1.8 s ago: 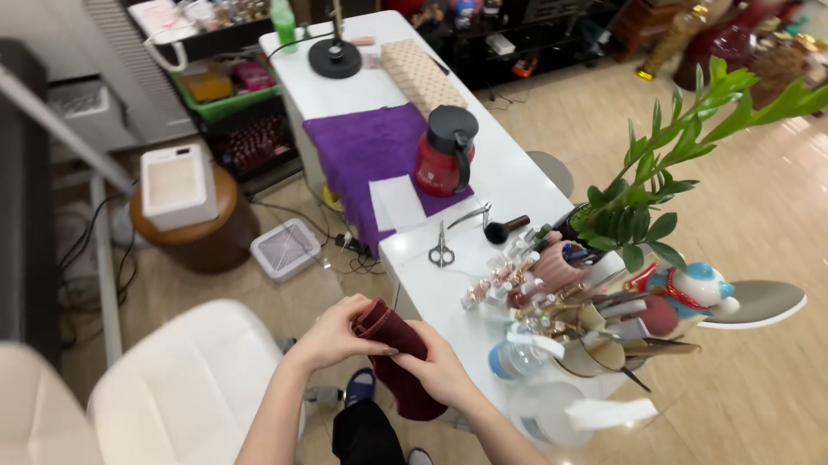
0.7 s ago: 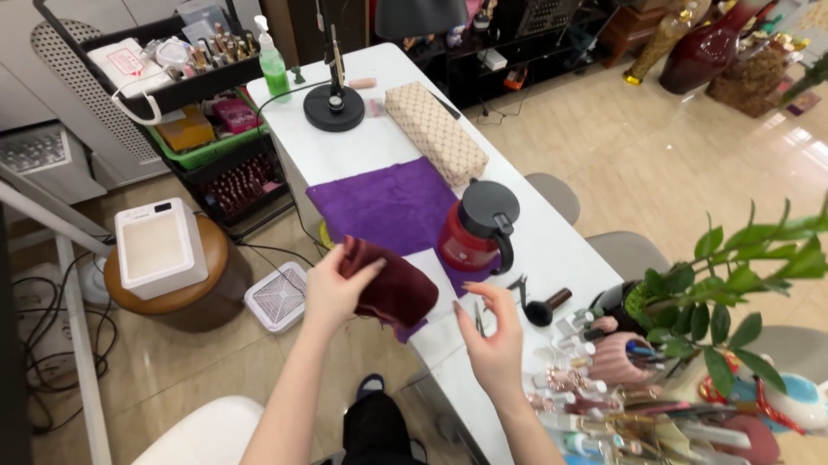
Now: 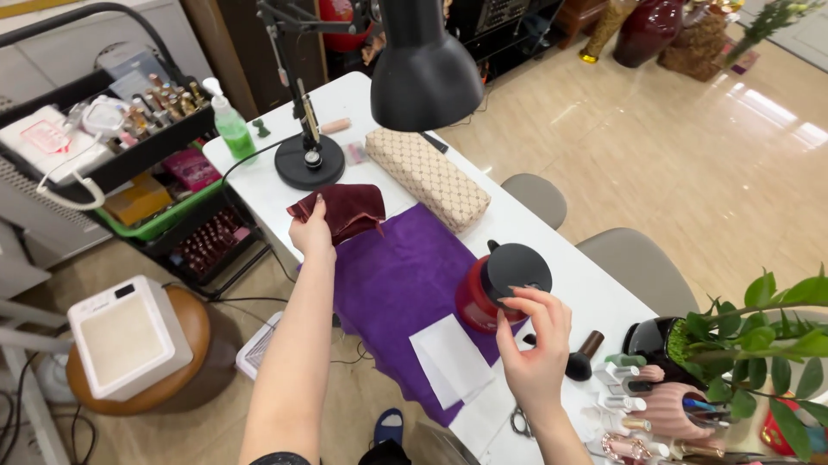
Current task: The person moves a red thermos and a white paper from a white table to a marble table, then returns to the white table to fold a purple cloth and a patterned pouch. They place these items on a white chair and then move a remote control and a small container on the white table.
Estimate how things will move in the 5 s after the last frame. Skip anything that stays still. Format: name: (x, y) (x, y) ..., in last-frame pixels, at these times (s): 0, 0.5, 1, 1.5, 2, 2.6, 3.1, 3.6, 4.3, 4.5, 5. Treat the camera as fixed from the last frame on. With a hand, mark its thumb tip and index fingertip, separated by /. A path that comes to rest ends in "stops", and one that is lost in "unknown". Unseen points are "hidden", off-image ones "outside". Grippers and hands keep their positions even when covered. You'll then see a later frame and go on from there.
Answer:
maroon velvet pouch: (343, 211) (322, 208) (318, 214) stops
red thermos with black lid: (501, 288) (501, 288) (501, 288) (503, 284) (503, 284) (512, 301) (529, 321) (530, 329) (494, 404) (488, 435) outside
white paper sheet: (452, 359) (452, 359) (452, 359) (452, 359) (452, 359) (452, 359) (458, 366) (447, 352) outside outside outside
left hand: (320, 197)/(317, 203) (301, 220)/(285, 230) (462, 279)/(459, 257) (486, 256)/(482, 252) (482, 255)/(482, 252) (452, 323)/(458, 299) (449, 335)/(446, 330) (434, 341)/(431, 321) outside outside outside
right hand: (504, 314)/(504, 307) (494, 281)/(493, 273) (541, 331)/(570, 309) (561, 301)/(527, 320) (546, 296)/(531, 328) (571, 301)/(560, 325) (593, 330)/(584, 350) (599, 347)/(589, 368) (590, 441)/outside outside outside

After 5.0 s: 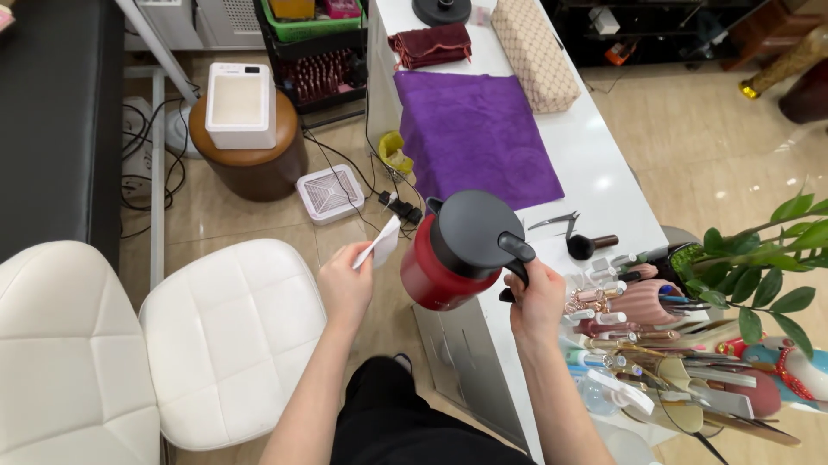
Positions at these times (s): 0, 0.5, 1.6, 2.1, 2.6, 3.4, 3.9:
red thermos with black lid: (461, 251) (427, 312) outside outside hidden hidden hidden
white paper sheet: (384, 242) (326, 335) outside outside hidden hidden hidden
left hand: (366, 255)/(372, 246) (316, 337)/(322, 326) outside outside unknown
right hand: (524, 254)/(519, 280) (489, 317)/(489, 352) outside outside unknown

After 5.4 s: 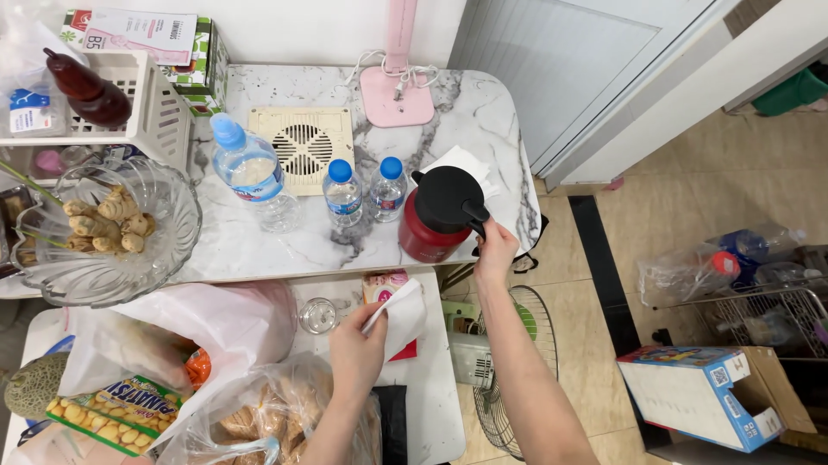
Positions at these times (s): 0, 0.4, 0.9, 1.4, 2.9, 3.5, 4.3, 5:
white paper sheet: (402, 316) (418, 316) (433, 317) (441, 308) (508, 279) (468, 295) (474, 299) (467, 309)
stack of white tissues: (463, 168) (463, 168) (463, 168) (463, 168) (459, 163) (455, 165) (498, 175) (492, 177)
left hand: (380, 316)/(388, 308) (397, 315)/(406, 309) (412, 316)/(423, 309) (421, 310)/(428, 303) (493, 226)/(492, 242) (472, 242)/(469, 247) (479, 245)/(475, 250) (489, 256)/(469, 261)
right hand: (484, 214)/(490, 242) (483, 212)/(490, 243) (515, 199)/(508, 198) (471, 196)/(461, 179) (464, 194)/(459, 182) (473, 185)/(463, 180) (489, 199)/(504, 176) (462, 226)/(462, 231)

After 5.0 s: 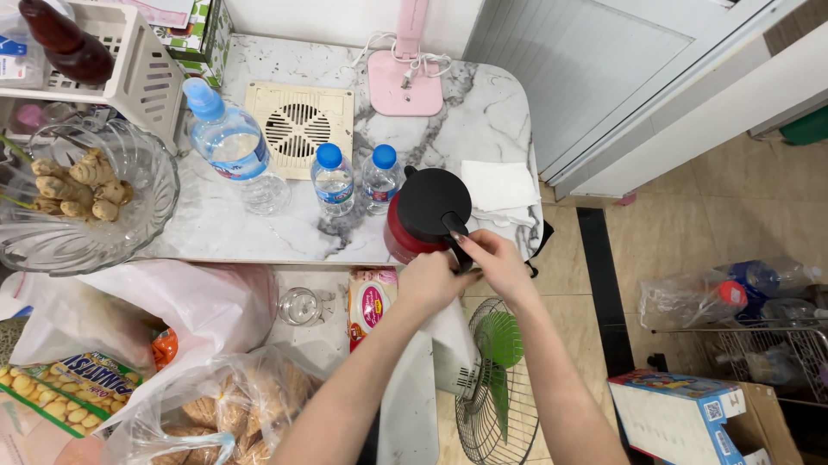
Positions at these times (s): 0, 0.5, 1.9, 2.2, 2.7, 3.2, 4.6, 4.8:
red thermos with black lid: (427, 214) (422, 220) (425, 149) (422, 149) (424, 157) stops
white paper sheet: (450, 329) hidden (361, 226) (402, 242) (476, 271) (513, 205) (497, 215) (497, 215)
left hand: (481, 274)/(460, 277) (375, 189)/(369, 141) (360, 147)/(367, 149) (378, 160)/(360, 143) (468, 235)/(460, 221) (461, 261)/(443, 250) (433, 408)/(419, 384) (419, 457)/(411, 422)
right hand: (455, 238)/(455, 243) (445, 227)/(439, 258) (443, 145)/(437, 172) (443, 142)/(429, 173) (492, 259)/(482, 251) (527, 198)/(527, 191) (447, 423)/(455, 399) outside/(445, 462)

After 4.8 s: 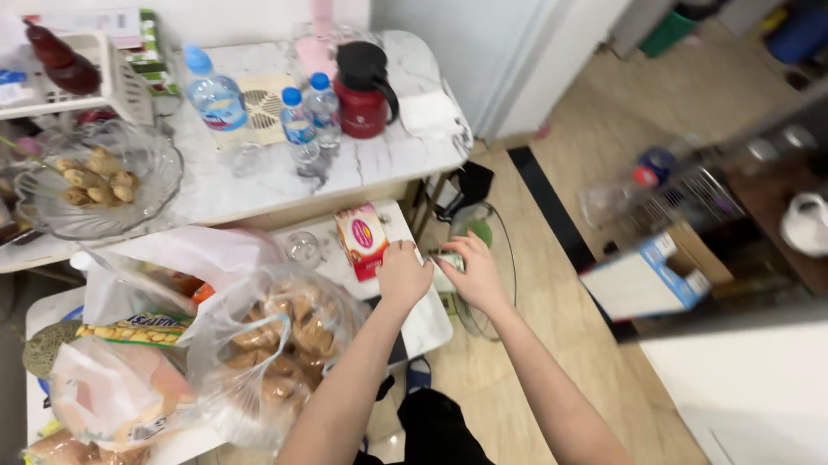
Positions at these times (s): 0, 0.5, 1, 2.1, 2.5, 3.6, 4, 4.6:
left hand: (427, 263)/(414, 249) (523, 417)/(516, 390) outside unknown
right hand: (439, 262)/(442, 249) (546, 444)/(563, 422) outside unknown

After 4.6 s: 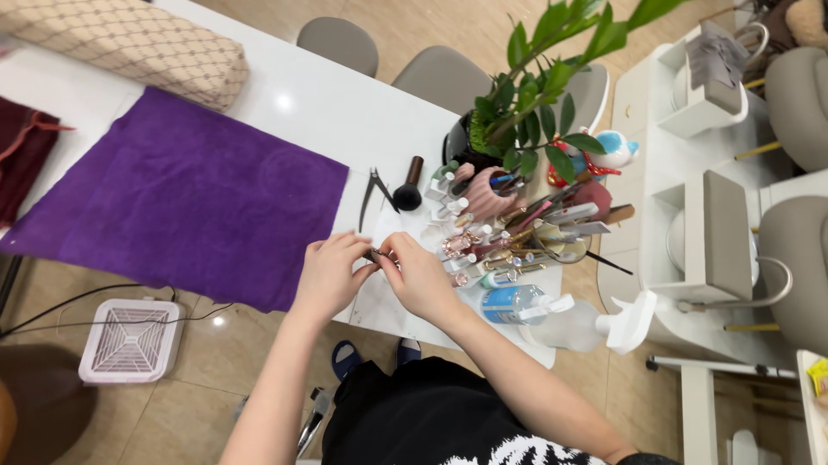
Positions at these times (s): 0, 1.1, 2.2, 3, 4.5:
small metal scissors: (375, 256) (521, 178) hidden hidden hidden
white folded face mask: (404, 227) (395, 236) (391, 241) (441, 251) (570, 249)
nail polish bottle with rose-gold cap: (462, 278) (462, 278) (462, 278) hidden (485, 283)
left hand: (374, 267)/(373, 252) (421, 245)/(413, 236) (393, 257)/(369, 253) (457, 256)/(451, 248) (467, 303)/(458, 284)
right hand: (384, 260)/(384, 259) (536, 178)/(542, 174) (462, 235)/(459, 222) (471, 231)/(467, 213) (615, 224)/(626, 222)

